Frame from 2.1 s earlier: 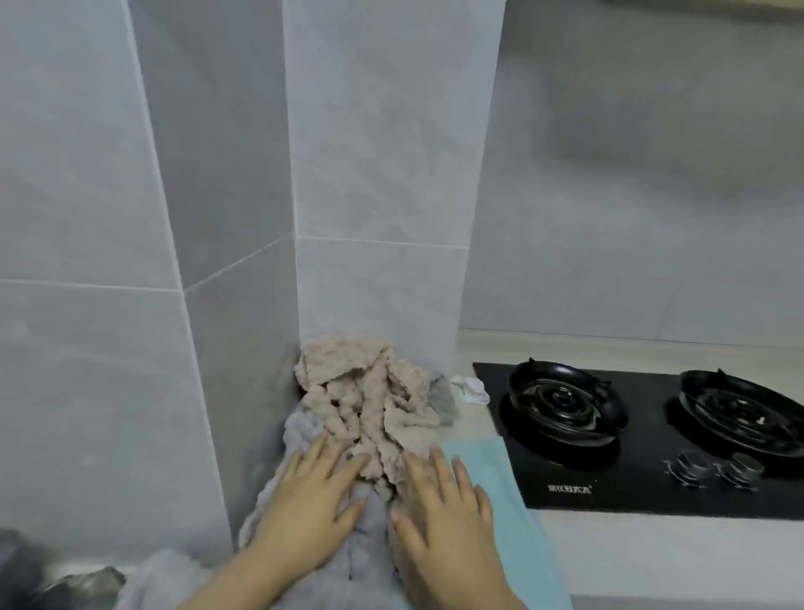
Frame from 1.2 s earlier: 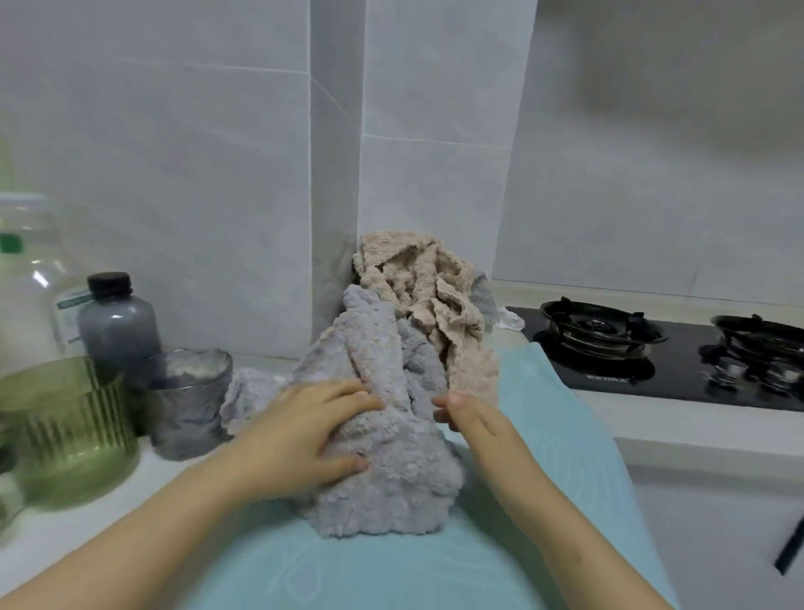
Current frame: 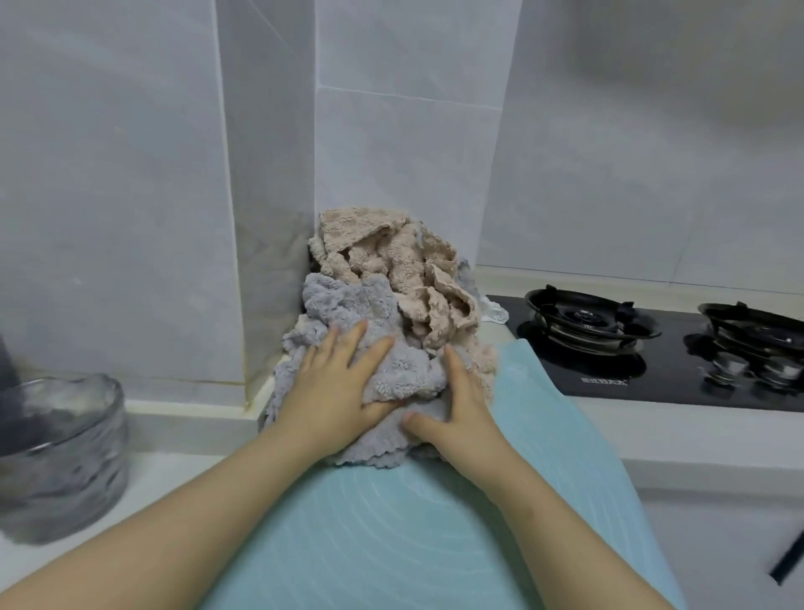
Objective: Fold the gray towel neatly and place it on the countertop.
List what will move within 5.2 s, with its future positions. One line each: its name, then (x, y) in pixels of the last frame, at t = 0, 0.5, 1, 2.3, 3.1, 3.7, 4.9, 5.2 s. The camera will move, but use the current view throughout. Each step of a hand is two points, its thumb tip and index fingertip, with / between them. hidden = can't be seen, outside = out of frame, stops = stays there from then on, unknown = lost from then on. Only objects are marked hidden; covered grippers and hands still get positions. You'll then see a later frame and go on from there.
gray textured towel: (383, 402) (382, 400) (385, 423) (389, 586) (388, 540) (398, 589) outside outside
gray textured towel: (349, 309) (312, 410) stops
left hand: (397, 391)/(388, 320) (344, 473)/(360, 448) (337, 454)/(359, 435) (325, 467)/(342, 453) (326, 413)/(329, 399) (361, 495)/(338, 513) outside outside/(262, 588)
right hand: (397, 412)/(438, 336) (426, 452)/(423, 412) (474, 409)/(474, 424) (442, 497)/(430, 452) (482, 418)/(490, 372) outside outside (569, 583)/outside

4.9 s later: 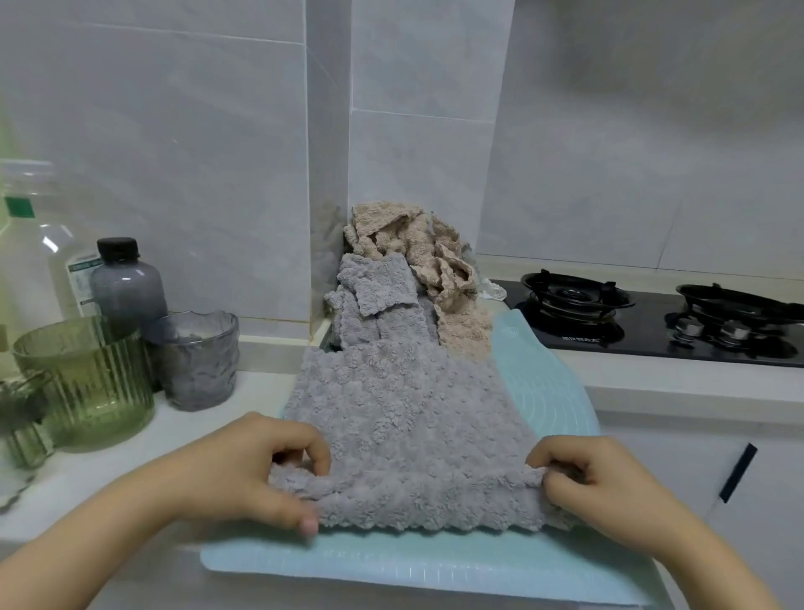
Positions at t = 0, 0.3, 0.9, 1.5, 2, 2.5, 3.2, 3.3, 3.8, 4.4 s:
gray textured towel: (408, 447) (410, 434) (407, 408) (403, 409) (419, 444) (419, 441) (416, 435) (416, 436) (418, 427) (427, 425)
left hand: (317, 544)/(342, 467) (315, 427)/(347, 398) (323, 351)/(321, 352) (325, 362)/(335, 355) (340, 375)/(333, 377) (339, 382)/(330, 379) (331, 363)/(323, 367) (331, 358)/(325, 362) (337, 365)/(324, 370) (397, 426)/(422, 392)
right hand: (541, 477)/(527, 492) (522, 417)/(514, 424) (470, 367)/(472, 371) (486, 376)/(485, 345) (493, 393)/(502, 381) (499, 397)/(498, 378) (512, 385)/(510, 388) (505, 384)/(511, 387) (512, 366)/(510, 372) (502, 389)/(503, 358)

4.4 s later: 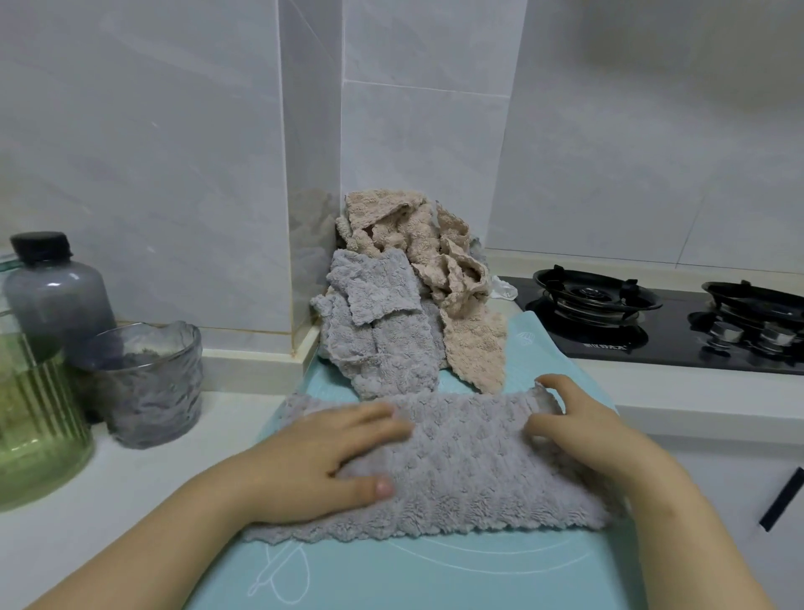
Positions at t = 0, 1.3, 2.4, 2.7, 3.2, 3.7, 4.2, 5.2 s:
gray textured towel: (433, 465) (353, 454) (348, 468) (347, 473) (345, 479) (357, 466) (382, 355) (803, 317)
left hand: (396, 481)/(428, 427) (281, 317)/(324, 343) (354, 422)/(360, 366) (330, 487)/(359, 410) (336, 455)/(354, 391) (323, 451)/(338, 395) (378, 357)/(326, 289) (793, 308)/(778, 284)
right hand: (524, 417)/(523, 375) (361, 311)/(354, 287) (365, 418)/(370, 388) (363, 422)/(361, 385) (350, 442)/(361, 393) (366, 426)/(403, 439) (400, 343)/(403, 313) outside

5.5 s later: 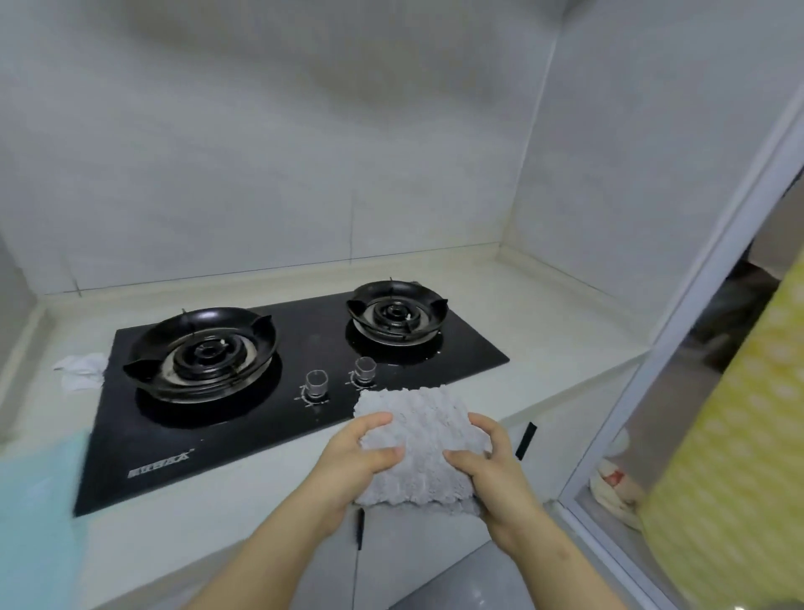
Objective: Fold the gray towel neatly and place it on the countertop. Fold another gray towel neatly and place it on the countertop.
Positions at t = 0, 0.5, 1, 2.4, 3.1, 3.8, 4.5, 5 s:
gray textured towel: (421, 448) (536, 341) (540, 295) (525, 249) (520, 242) (542, 238) hidden hidden
left hand: (400, 449)/(394, 414) (515, 354)/(508, 337) (513, 313)/(513, 305) (490, 274)/(490, 279) (492, 272)/(493, 277) (476, 287)/(476, 283) outside outside
right hand: (436, 457)/(450, 419) (542, 359)/(548, 342) (543, 312)/(545, 301) (518, 295)/(508, 283) (504, 272)/(494, 261) (485, 293)/(483, 293) outside outside

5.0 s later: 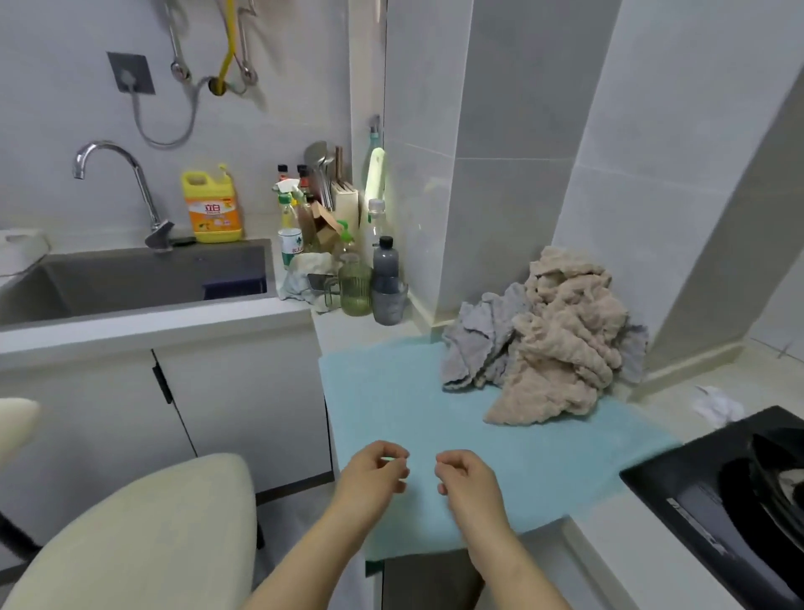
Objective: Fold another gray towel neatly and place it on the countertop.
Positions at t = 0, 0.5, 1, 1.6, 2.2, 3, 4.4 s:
gray textured towel: (480, 337) (478, 332) (478, 335) (460, 340) (459, 351) (436, 381) (453, 398)
left hand: (401, 461)/(413, 458) (422, 344)/(433, 339) (442, 363)/(448, 359) (427, 345)/(436, 345) (424, 359)/(440, 348) (420, 336)/(418, 343) (431, 360)/(461, 339)
right hand: (439, 471)/(431, 463) (448, 374)/(462, 363) (445, 368)/(449, 370) (441, 376)/(433, 372) (467, 384)/(454, 379) (455, 398)/(471, 395) (470, 397)/(497, 391)

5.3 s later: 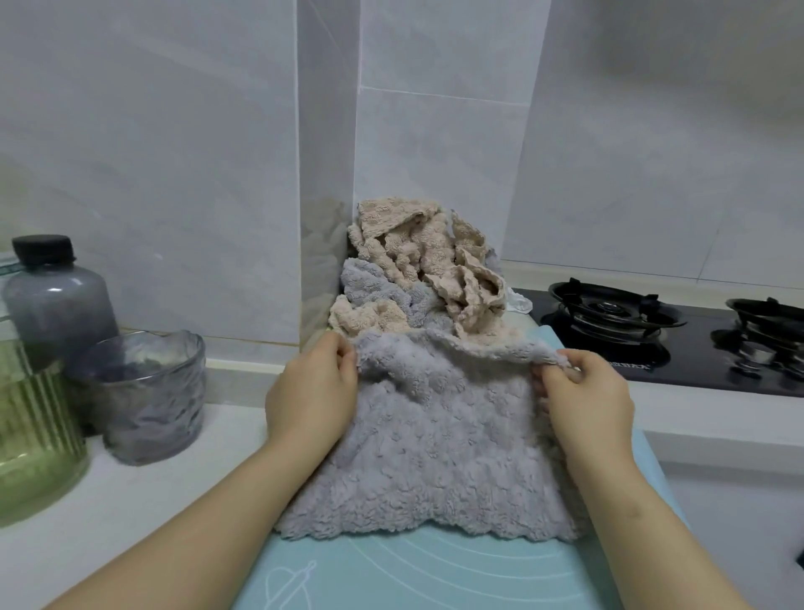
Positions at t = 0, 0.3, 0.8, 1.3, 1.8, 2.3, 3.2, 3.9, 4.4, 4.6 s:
gray textured towel: (440, 440) (432, 444) (426, 442) (433, 437) (448, 454) (461, 532) (444, 469) (442, 475) (445, 474) (449, 469)
left hand: (346, 341)/(350, 349) (394, 365)/(375, 332) (405, 407)/(393, 412) (388, 543)/(397, 459) (323, 546)/(336, 496) (294, 595)/(302, 565) (337, 389)/(336, 390) (344, 387)/(332, 390) (341, 388)/(339, 392) (335, 390)/(343, 386)
right hand: (543, 360)/(537, 352) (503, 381)/(519, 331) (470, 404)/(483, 431) (495, 461)/(490, 459) (571, 497)/(590, 509) (622, 559)/(643, 558) (566, 421)/(569, 435) (545, 432)/(546, 431) (565, 427)/(585, 444) (579, 416)/(571, 423)

